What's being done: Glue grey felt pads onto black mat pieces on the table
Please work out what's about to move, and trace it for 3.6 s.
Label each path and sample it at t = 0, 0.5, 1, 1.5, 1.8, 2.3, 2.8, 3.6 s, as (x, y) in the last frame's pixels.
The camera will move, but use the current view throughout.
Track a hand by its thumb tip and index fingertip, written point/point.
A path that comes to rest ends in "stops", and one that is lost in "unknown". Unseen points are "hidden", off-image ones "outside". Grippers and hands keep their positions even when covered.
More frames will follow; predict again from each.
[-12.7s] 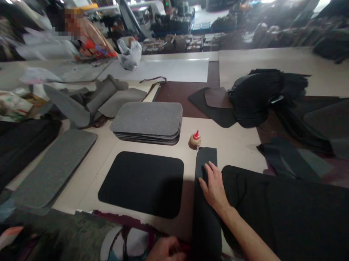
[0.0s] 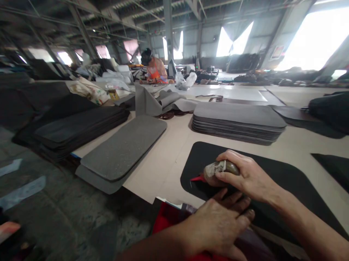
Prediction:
glue bottle with red nozzle: (217, 173) (213, 149) (221, 137) (277, 151) (330, 164) outside outside (285, 216)
left hand: outside/(256, 212) (252, 256)/(255, 211) (251, 253)/(255, 213) (232, 211)/(236, 197) (237, 211)/(232, 187) (229, 195)/(218, 169) (226, 188)/(216, 166) (213, 160)/(220, 162)
right hand: (218, 171)/(218, 166) (213, 148)/(214, 143) (220, 136)/(223, 133) (276, 147)/(280, 144) (324, 160)/(332, 160) outside outside (292, 220)/(286, 208)

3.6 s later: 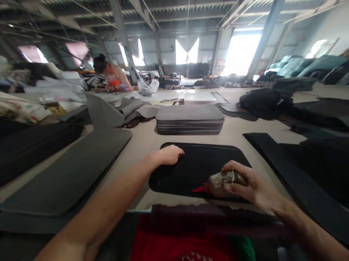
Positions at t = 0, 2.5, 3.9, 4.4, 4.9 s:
glue bottle with red nozzle: (224, 183) (236, 126) stops
long black fabric strip: hidden hidden (293, 143) (330, 151) (294, 176)
left hand: (178, 158)/(184, 158) (151, 153)/(148, 156) (149, 154)/(148, 157) unknown
right hand: (227, 185)/(225, 178) (228, 133)/(235, 131) (277, 140)/(278, 143) outside/(339, 138) (291, 181)/(296, 187)

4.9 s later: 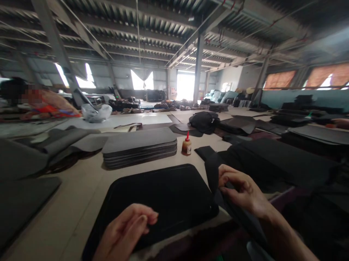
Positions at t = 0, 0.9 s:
long black fabric strip: (221, 185) (194, 253)
left hand: (144, 212)/(149, 216) (161, 251)/(172, 255)
right hand: (220, 190)/(224, 195) (225, 239)/(217, 241)

